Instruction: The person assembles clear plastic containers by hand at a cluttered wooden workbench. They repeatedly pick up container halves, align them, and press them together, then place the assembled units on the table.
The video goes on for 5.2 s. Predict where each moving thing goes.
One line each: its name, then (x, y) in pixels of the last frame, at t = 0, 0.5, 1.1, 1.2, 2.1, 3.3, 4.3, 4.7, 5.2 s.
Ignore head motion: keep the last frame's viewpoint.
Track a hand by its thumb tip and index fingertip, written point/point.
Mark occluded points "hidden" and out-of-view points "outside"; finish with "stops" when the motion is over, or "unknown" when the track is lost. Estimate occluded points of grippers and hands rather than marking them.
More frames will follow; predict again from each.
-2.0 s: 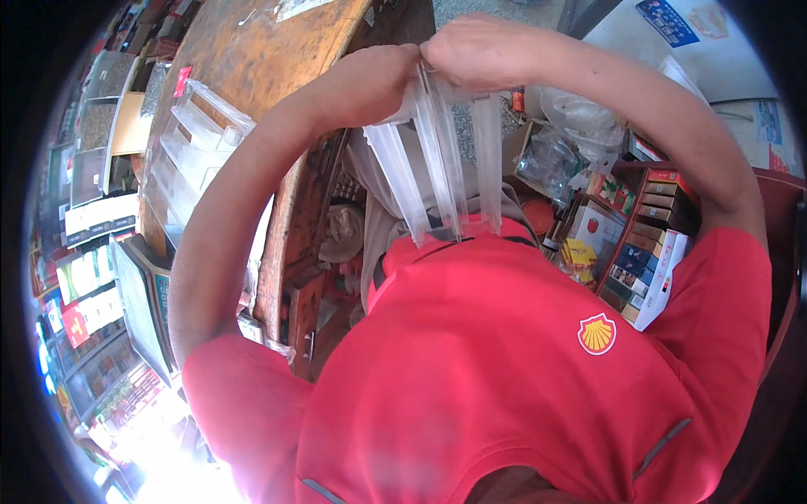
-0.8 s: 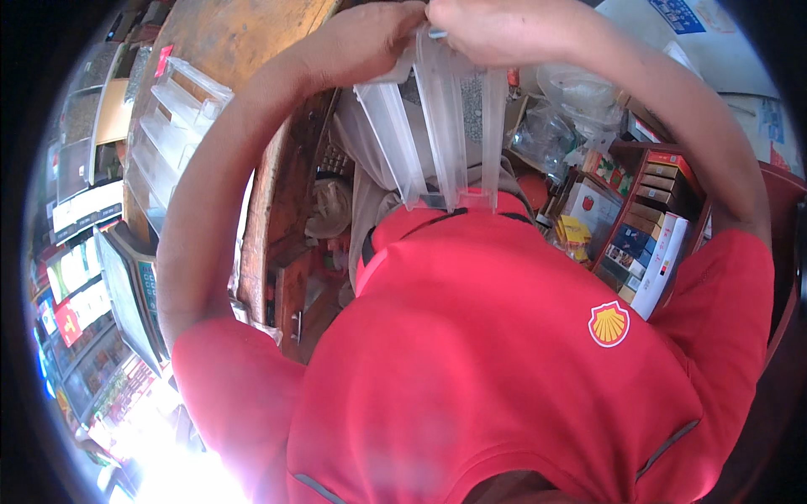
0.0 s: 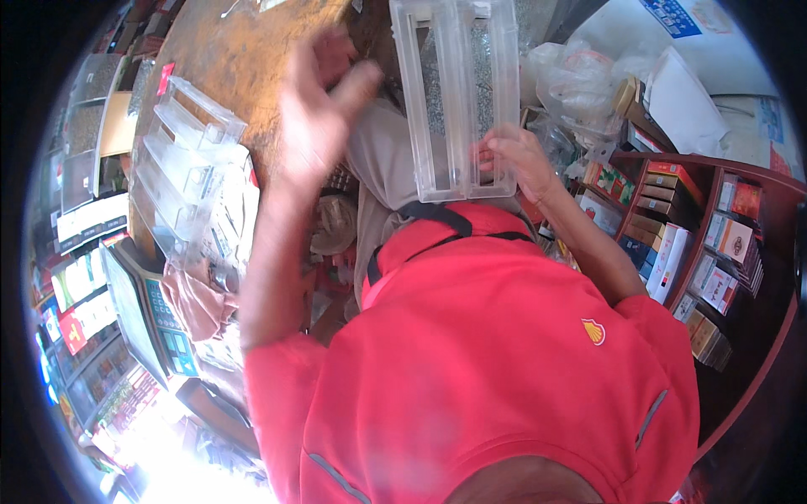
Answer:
clear plastic two-section container: (456, 98) (439, 119) (436, 137) (436, 138) (461, 115) (434, 123) (433, 118) (464, 114) (424, 123)
left hand: (369, 69)/(336, 32) (436, 189)/(424, 164) (438, 205)/(421, 188) (438, 206)/(421, 188) (435, 191)/(407, 160) (404, 51)/(412, 38) (402, 46)/(412, 32) (400, 40)/(389, 8) (432, 194)/(408, 170)
right hand: (492, 141)/(483, 140) (470, 158)/(467, 152) (472, 178)/(469, 173) (472, 180)/(471, 175) (479, 70)/(472, 27) (439, 45)/(446, 40) (508, 61)/(479, 46) (482, 166)/(477, 161) (459, 165)/(459, 154)

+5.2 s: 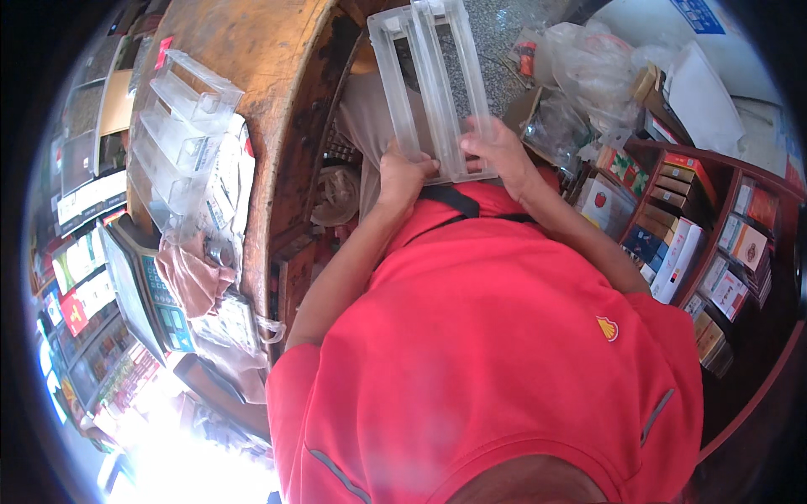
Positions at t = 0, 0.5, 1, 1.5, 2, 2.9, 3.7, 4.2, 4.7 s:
clear plastic two-section container: (434, 93) (442, 104) (439, 93) (487, 56) (496, 40) (464, 68) (502, 72) (419, 62) (375, 58)
left hand: (439, 168)/(414, 141) (439, 178)/(406, 144) (436, 169)/(415, 145) (464, 126)/(432, 86) (504, 141)/(448, 85) (479, 148)/(448, 113) (488, 127)/(504, 91) (404, 84)/(405, 34) (366, 70)/(352, 13)
right hand: (469, 138)/(469, 127) (469, 155)/(469, 146) (475, 140)/(471, 128) (530, 111)/(504, 102) (534, 106)/(500, 96) (488, 116)/(472, 113) (575, 92)/(532, 99) (442, 87)/(459, 11) (379, 62)/(399, 13)

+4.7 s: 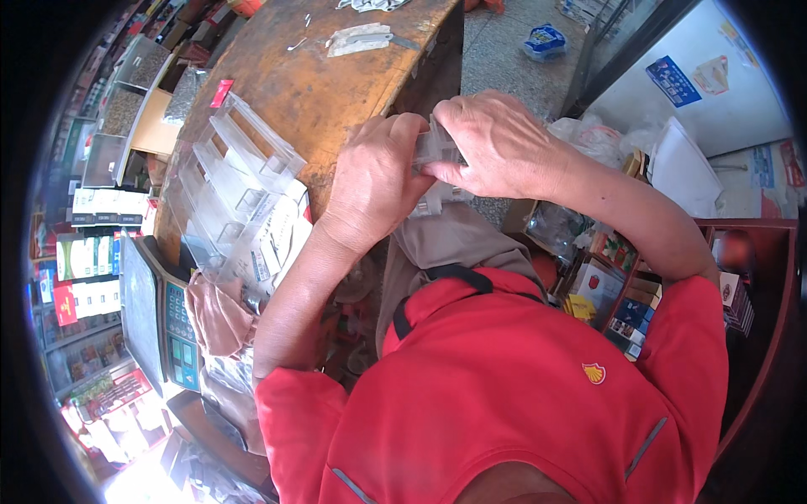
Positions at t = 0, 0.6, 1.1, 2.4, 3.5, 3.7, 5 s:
clear plastic two-section container: (436, 164) (446, 160) (450, 163) (504, 139) (345, 140) (345, 140) (341, 125)
left hand: (427, 172)/(424, 124) (438, 152)/(441, 118) (436, 170)/(427, 146) (483, 221)/(499, 212) (356, 204)/(305, 180) (364, 211)/(315, 185) (401, 200)/(395, 185)
right hand: (438, 168)/(457, 131) (441, 155)/(460, 117) (460, 164)/(470, 138) (595, 115)/(566, 110) (397, 127)/(399, 133) (398, 141)/(398, 156) (399, 154)/(401, 164)

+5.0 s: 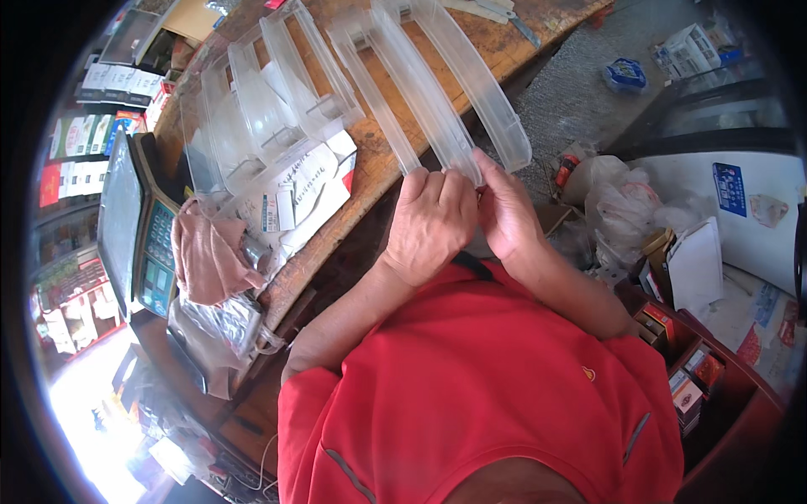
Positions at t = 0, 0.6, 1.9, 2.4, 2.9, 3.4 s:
clear plastic two-section container: (426, 91) (441, 95) (486, 203) (474, 219) (477, 224) (478, 215)
left hand: (461, 205)/(462, 188) (460, 232)/(462, 218) (469, 155)/(481, 118) (470, 199)/(496, 118) (490, 210)/(503, 143) (458, 178)/(508, 110)
right hand: (478, 154)/(474, 163) (505, 141)/(480, 150) (522, 180)/(532, 100) (486, 197)/(490, 144) (482, 182)/(493, 145) (496, 207)/(510, 136)

